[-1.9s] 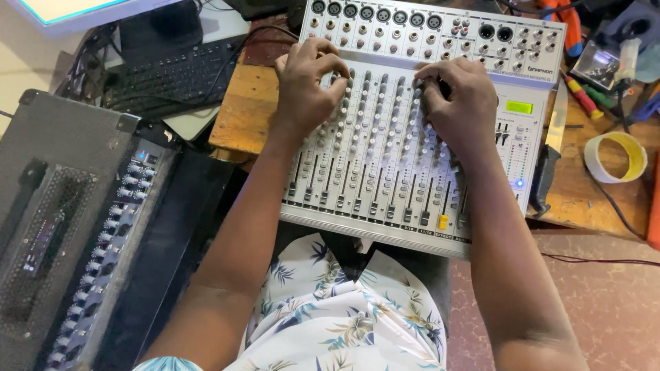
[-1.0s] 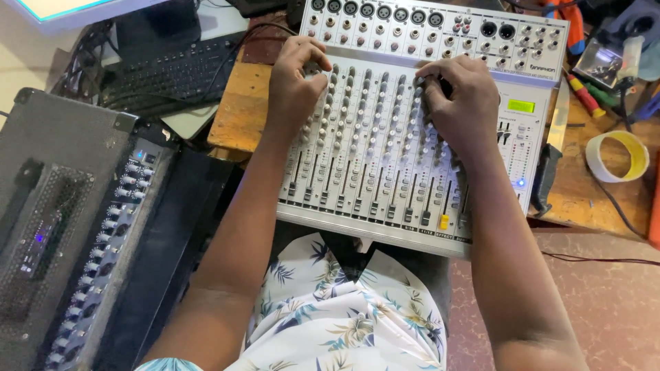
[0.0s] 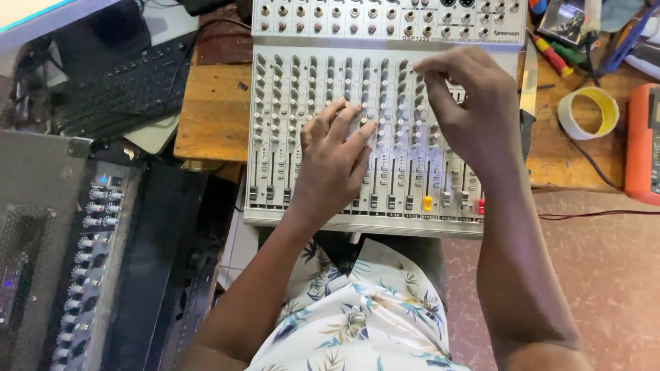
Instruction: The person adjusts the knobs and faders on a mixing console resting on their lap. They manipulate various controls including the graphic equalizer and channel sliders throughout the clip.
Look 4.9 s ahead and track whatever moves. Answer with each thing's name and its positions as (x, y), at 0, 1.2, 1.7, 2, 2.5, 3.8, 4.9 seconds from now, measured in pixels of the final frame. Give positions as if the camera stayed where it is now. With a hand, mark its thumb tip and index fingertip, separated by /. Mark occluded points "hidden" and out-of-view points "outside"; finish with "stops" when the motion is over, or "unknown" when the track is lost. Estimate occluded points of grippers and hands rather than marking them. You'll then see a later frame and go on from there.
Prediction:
right hand: (426, 83)/(416, 77) (408, 139)/(408, 121) (416, 143)/(415, 122) (415, 144)/(412, 122) (412, 142)/(423, 124) (413, 142)/(424, 124) (414, 141)/(417, 121)

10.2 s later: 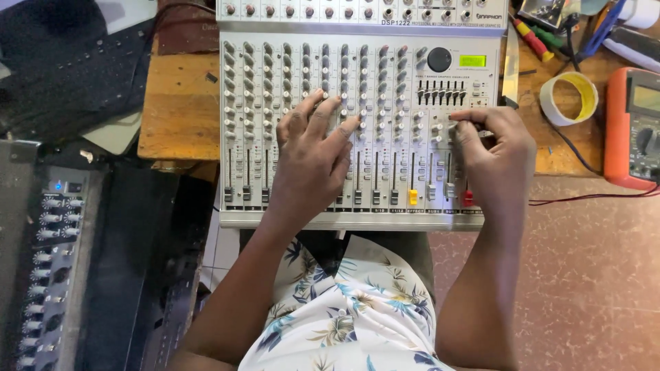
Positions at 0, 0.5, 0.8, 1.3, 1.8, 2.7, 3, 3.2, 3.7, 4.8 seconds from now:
right hand: (470, 123)/(459, 115) (453, 133)/(459, 126) (454, 132)/(458, 124) (452, 131)/(459, 127) (456, 132)/(455, 122) (434, 136)/(445, 127) (440, 124)/(440, 126) (448, 124)/(447, 124) (435, 147)/(443, 138) (465, 142)/(460, 131)

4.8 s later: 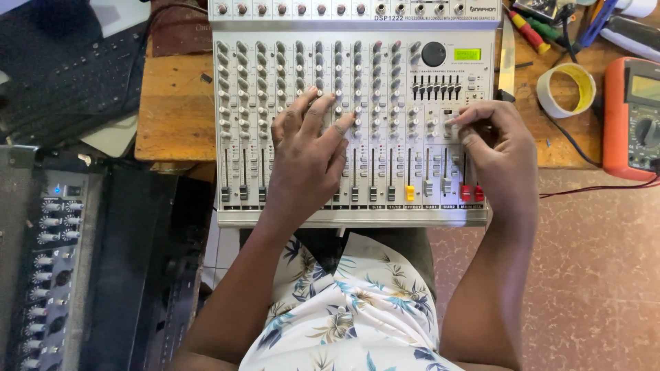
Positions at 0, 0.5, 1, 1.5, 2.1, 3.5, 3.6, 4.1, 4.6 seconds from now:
right hand: (460, 137)/(455, 126) (455, 133)/(459, 123) (455, 133)/(458, 120) (450, 108)/(455, 107) (452, 112)/(454, 107) (509, 111)/(508, 101) (498, 110)/(493, 101) (487, 108)/(477, 104) (504, 111)/(497, 103)

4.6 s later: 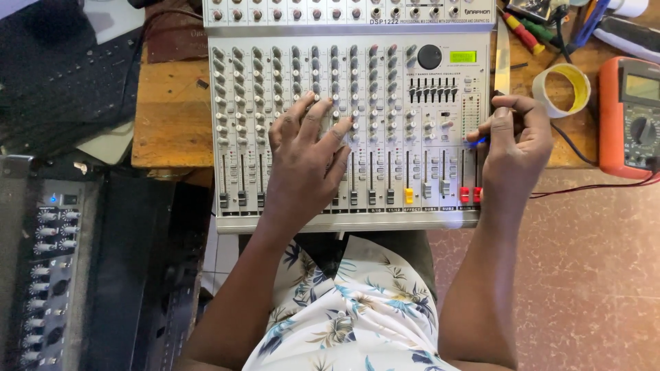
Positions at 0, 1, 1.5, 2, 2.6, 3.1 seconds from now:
left hand: (349, 148)/(349, 121) (377, 198)/(389, 185) (436, 217)/(448, 195) (428, 222)/(444, 207) (347, 205)/(356, 186) (332, 192)/(342, 179)

